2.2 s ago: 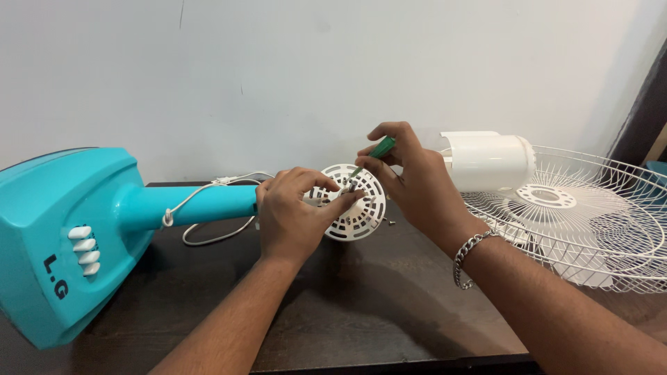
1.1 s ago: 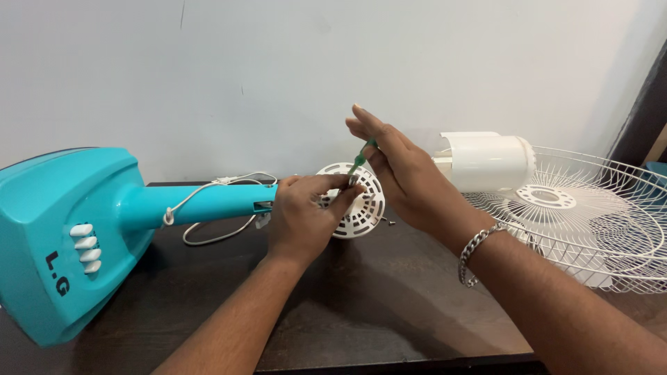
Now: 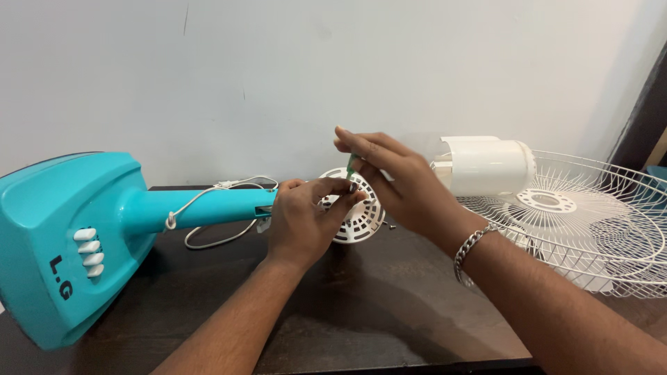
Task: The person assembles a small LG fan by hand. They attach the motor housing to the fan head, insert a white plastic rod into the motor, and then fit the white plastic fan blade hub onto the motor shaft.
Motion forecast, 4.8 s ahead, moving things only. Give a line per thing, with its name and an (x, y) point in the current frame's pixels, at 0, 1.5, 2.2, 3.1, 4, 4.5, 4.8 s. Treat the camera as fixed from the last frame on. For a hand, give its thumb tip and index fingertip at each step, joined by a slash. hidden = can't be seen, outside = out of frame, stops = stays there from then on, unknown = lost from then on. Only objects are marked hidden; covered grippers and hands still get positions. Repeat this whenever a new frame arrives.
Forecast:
green-handled screwdriver: (353, 162) (358, 163) (358, 157) (466, 128) (400, 222) (388, 223) (385, 225)
left hand: (363, 197)/(349, 191) (365, 199)/(350, 192) (364, 196)/(350, 192) (361, 193)/(342, 190) (354, 211)/(346, 202) stops
right hand: (356, 169)/(337, 133) (362, 153)/(348, 133) (350, 166)/(349, 147) (455, 118)/(442, 126) (391, 229)/(398, 226) (375, 245)/(376, 229) (374, 245)/(378, 234)

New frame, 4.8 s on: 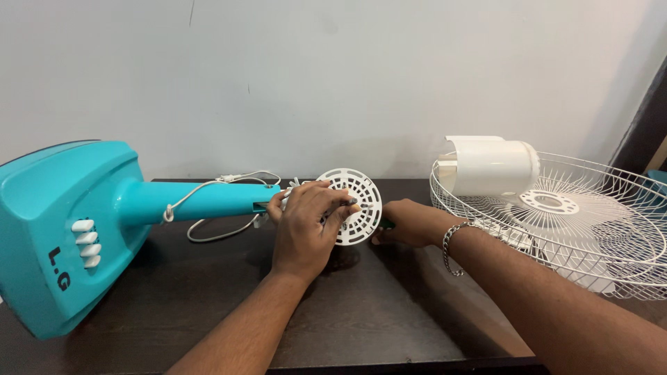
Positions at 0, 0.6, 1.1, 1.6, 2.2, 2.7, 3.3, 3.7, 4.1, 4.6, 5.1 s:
green-handled screwdriver: (386, 223) (396, 217) (412, 186) (376, 196) (371, 202) (379, 196) (369, 204) (379, 196) (373, 200) (374, 203) (380, 202)
small metal screw: hidden (387, 221) (380, 204) (365, 209) (365, 209) (365, 208) (364, 208) (364, 208) hidden hidden hidden
right hand: (375, 243)/(379, 231) (394, 227)/(394, 227) (382, 198)/(379, 195) (371, 217)/(371, 206) (369, 217)/(376, 210) (368, 215)/(373, 203) (365, 219)/(370, 209) (368, 215)/(371, 205) (368, 220)/(375, 207) (367, 220)/(372, 212) (365, 216)/(370, 204)

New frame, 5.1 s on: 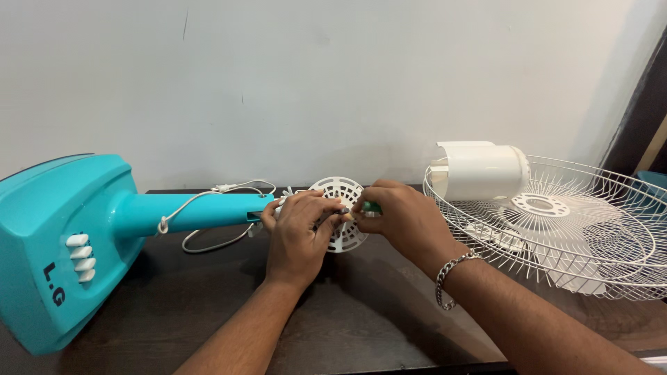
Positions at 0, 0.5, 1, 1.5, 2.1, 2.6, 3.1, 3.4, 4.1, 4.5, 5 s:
green-handled screwdriver: (371, 207) (375, 208) (372, 210) (368, 209) (410, 200) (390, 220) (388, 219) (383, 219) (367, 208) (372, 202) (367, 206)
right hand: (356, 221)/(361, 210) (361, 223)/(362, 211) (359, 221)/(365, 210) (356, 219)/(366, 210) (394, 197)/(396, 196) (376, 231)/(378, 216) (375, 231)/(379, 217) (370, 232)/(373, 215) (366, 206)/(357, 152) (378, 205)/(363, 166) (373, 219)/(364, 186)

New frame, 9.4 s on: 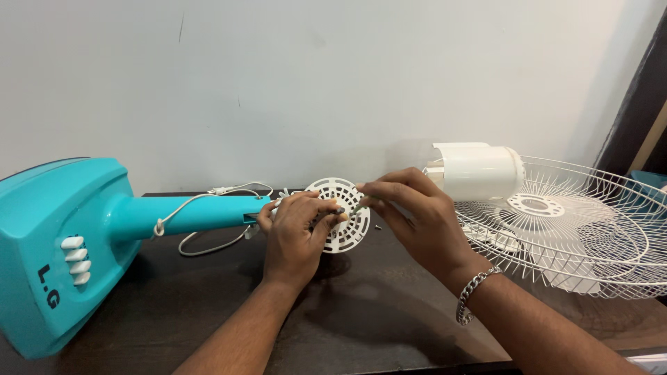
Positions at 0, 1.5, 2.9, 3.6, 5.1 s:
green-handled screwdriver: (363, 203) (364, 205) (399, 214) hidden (396, 221)
small metal screw: (378, 227) (378, 227) (378, 227) hidden (377, 209)
left hand: (341, 217)/(337, 209) (341, 214)/(334, 211) (348, 221)/(337, 211) (349, 222)/(340, 211) (323, 268)/(309, 198)
right hand: (370, 208)/(364, 189) (373, 212)/(367, 197) (383, 221)/(386, 212) (375, 225)/(377, 219) (380, 211)/(371, 214)

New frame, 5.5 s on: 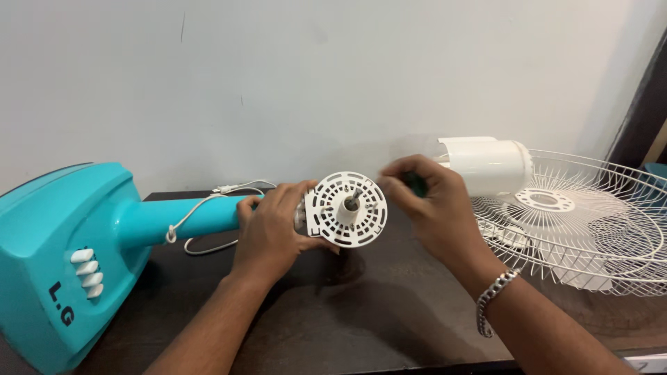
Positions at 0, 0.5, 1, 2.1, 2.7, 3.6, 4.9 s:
green-handled screwdriver: (415, 183) (366, 191) (368, 202) (377, 200) (411, 177) (354, 193) (355, 194)
small metal screw: (378, 179) (325, 201) (324, 209) hidden (326, 209) stops
right hand: (385, 183)/(386, 181) (330, 204)/(338, 192) (336, 216)/(337, 206) (341, 220)/(335, 187) (396, 154)/(388, 161) (344, 202)/(350, 190) (344, 206)/(355, 186)

